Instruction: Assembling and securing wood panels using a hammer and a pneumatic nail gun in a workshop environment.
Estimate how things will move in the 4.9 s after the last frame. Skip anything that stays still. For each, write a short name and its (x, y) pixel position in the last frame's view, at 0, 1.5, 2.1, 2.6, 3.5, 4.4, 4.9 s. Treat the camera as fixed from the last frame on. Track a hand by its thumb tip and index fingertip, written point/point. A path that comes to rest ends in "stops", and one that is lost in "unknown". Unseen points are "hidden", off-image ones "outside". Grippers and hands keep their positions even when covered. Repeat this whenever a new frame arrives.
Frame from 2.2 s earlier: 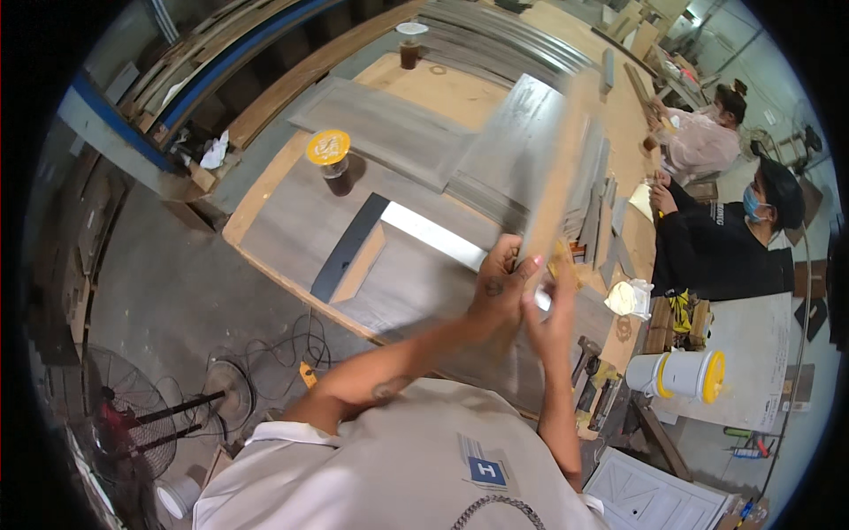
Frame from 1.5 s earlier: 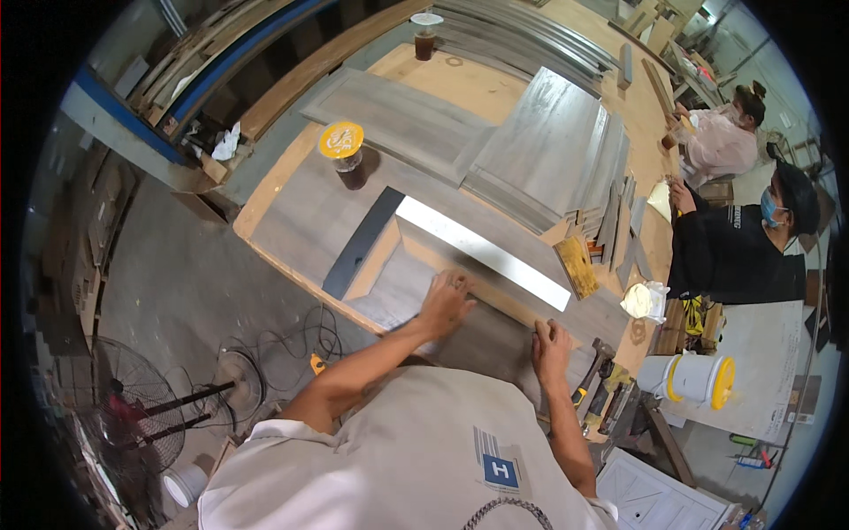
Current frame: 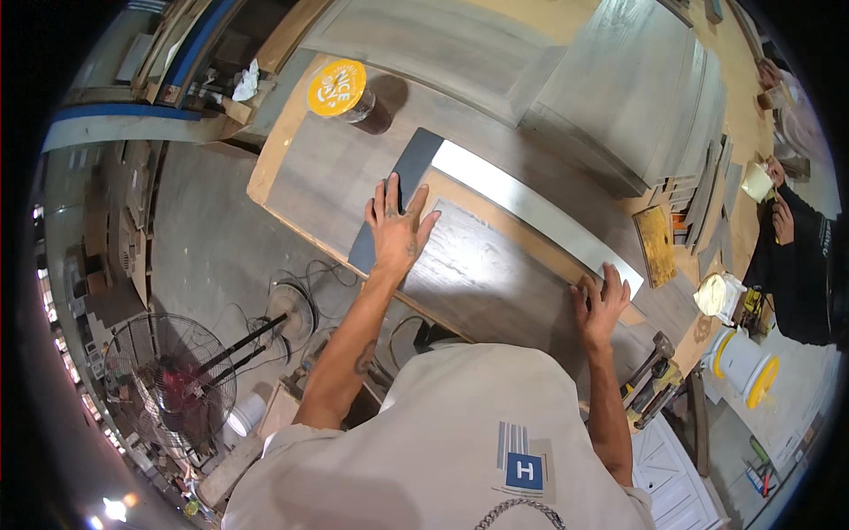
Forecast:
long mitered wood strip: (528, 241) (531, 243) (546, 247) stops
long mitered wood strip: hidden hidden hidden hidden (709, 173) (536, 345) (523, 326)
left hand: (436, 216)/(422, 189) (436, 214)/(426, 191) (432, 200)/(426, 180) (425, 255)/(416, 229) (436, 289)/(429, 273) (476, 332)/(486, 306) (504, 329)/(527, 315)
right hand: (576, 290)/(588, 277) (572, 286)/(584, 277) (560, 276)/(575, 275) (680, 197)/(685, 200) (692, 174)/(692, 180) (524, 353)/(527, 332) (547, 362)/(551, 341)

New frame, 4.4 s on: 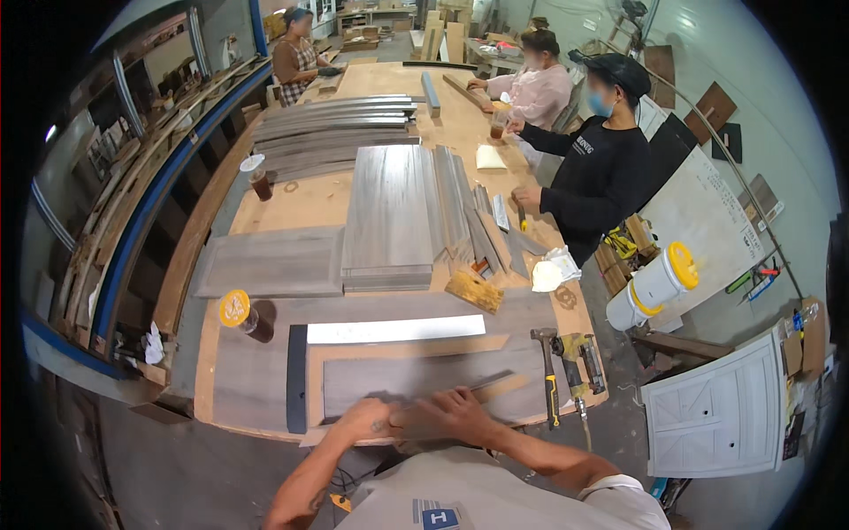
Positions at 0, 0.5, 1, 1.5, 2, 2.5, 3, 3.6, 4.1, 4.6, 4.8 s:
long mitered wood strip: (444, 407) (443, 408) (428, 422) (421, 422) (423, 421) (424, 423) (410, 425) (406, 426) (408, 428) (406, 428) (418, 424)
left hand: (400, 430)/(395, 410) (427, 424)/(432, 401) (406, 435)/(406, 419) (402, 436)/(401, 419) (401, 441)/(401, 418) (399, 437)/(400, 417) (339, 446)/(331, 417) (322, 438)/(324, 420) (322, 437)/(323, 420) (318, 433)/(315, 420) (323, 422)/(319, 414)
right hand: (441, 417)/(424, 397) (476, 420)/(462, 403) (458, 432)/(443, 418) (451, 431)/(438, 416) (449, 431)/(437, 416) (450, 431)/(438, 415) (465, 431)/(458, 409) (479, 429)/(471, 413) (478, 430)/(471, 415) (465, 421)/(464, 397) (477, 356)/(481, 342)

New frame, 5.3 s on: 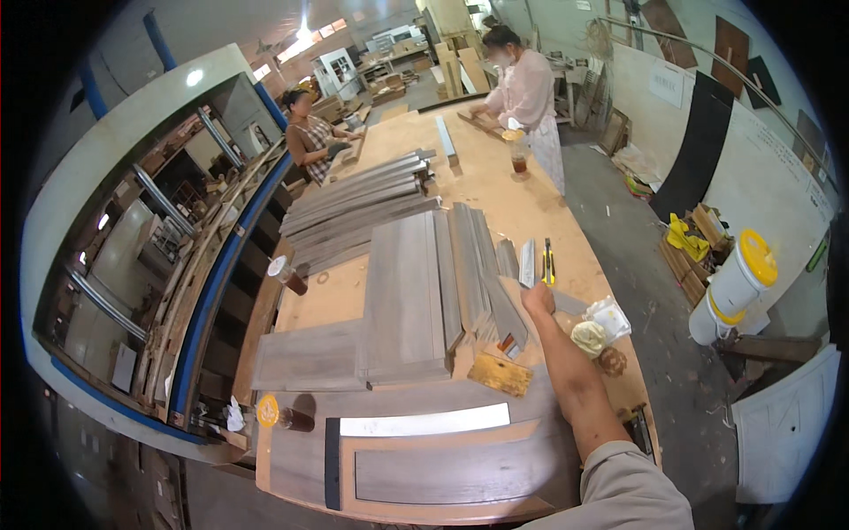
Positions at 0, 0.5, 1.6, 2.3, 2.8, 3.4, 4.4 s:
short mitered wood strip: (527, 264) (543, 261) (534, 256) (515, 484) (546, 459) (536, 464) (535, 462)
left hand: outside outside outside (521, 490)/(532, 494) (524, 484)/(520, 480) (475, 468)/(484, 455) (474, 467)/(486, 454)
right hand: (524, 290)/(534, 291) (533, 284)/(545, 286) (541, 265)/(545, 267) (543, 452)/(538, 441) (538, 452)/(561, 434) (528, 455)/(551, 436) (530, 453)/(552, 436)

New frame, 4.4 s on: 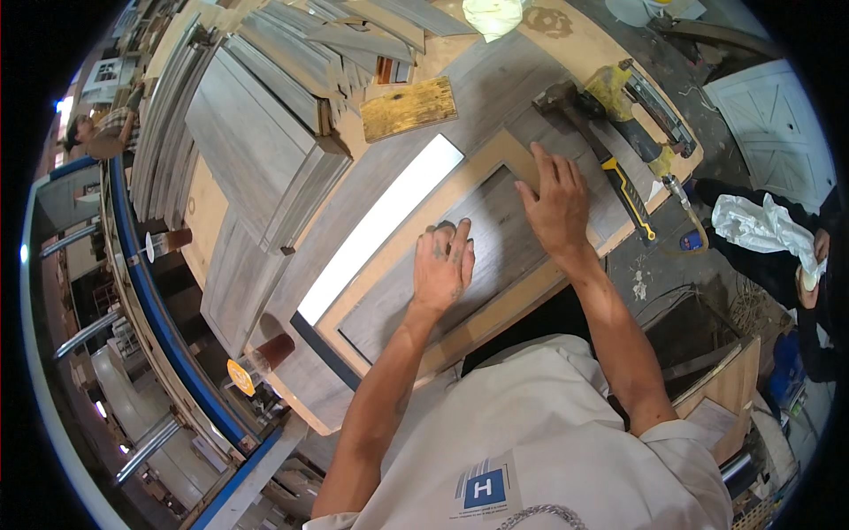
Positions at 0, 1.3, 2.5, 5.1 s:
left hand: (467, 246)/(468, 221) (554, 293)/(544, 254) (546, 283)/(541, 250) unknown
right hand: (522, 185)/(536, 146) (597, 253)/(601, 223) (595, 251)/(599, 225) (539, 175)/(548, 143)

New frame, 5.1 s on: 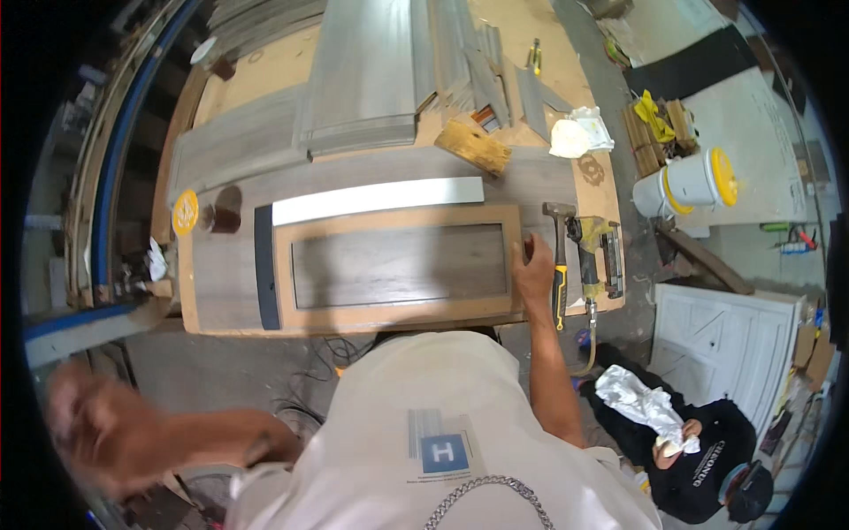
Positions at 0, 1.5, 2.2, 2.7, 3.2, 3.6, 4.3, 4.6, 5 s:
long mitered wood strip: (394, 219) (394, 219) (394, 219) (394, 219) (413, 228) (418, 226) (422, 223) (427, 222) (428, 213)
long mitered wood strip: (401, 314) (407, 315) (405, 315) (429, 308) stops
right hand: (514, 247)/(532, 233) (530, 217)/(526, 204) (522, 208)/(519, 203) (506, 251)/(527, 227) (499, 258)/(528, 231) (500, 258)/(526, 232) (502, 256)/(526, 230) (507, 254)/(529, 228) (534, 312)/(546, 282)

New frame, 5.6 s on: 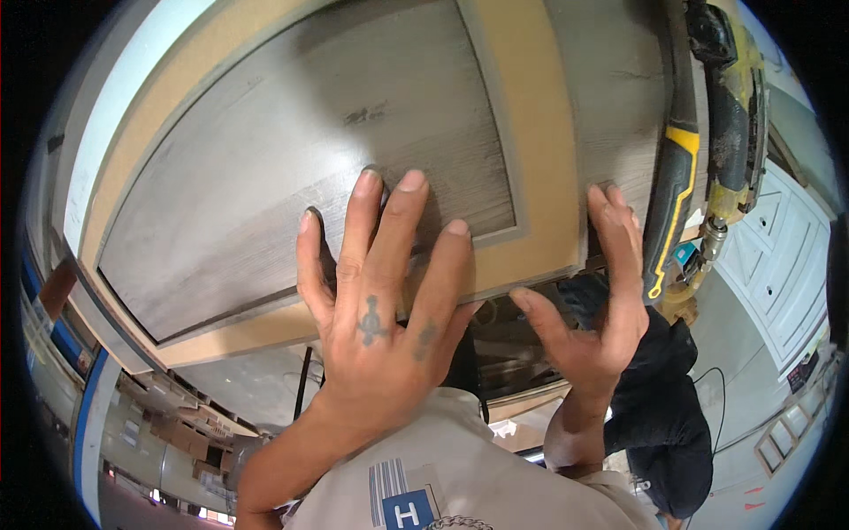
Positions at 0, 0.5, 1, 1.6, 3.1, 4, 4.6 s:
long mitered wood strip: (325, 315) (328, 316) (281, 408) (281, 408) (291, 339) (272, 326) (260, 318)
short mitered wood strip: (533, 119) (540, 128) (533, 90) stops
left hand: (454, 306)/(462, 230) (444, 305)/(459, 233) (446, 346)/(425, 265) (524, 212)/(491, 91) (508, 259)/(459, 207) (240, 353)/(209, 362) (181, 350)/(196, 342)
right hand: (521, 286)/(596, 204) (509, 292)/(596, 201) (639, 308)/(710, 248) (676, 137)/(716, 105) (566, 260)/(568, 222) (587, 273)/(607, 206) (591, 216)/(624, 142)

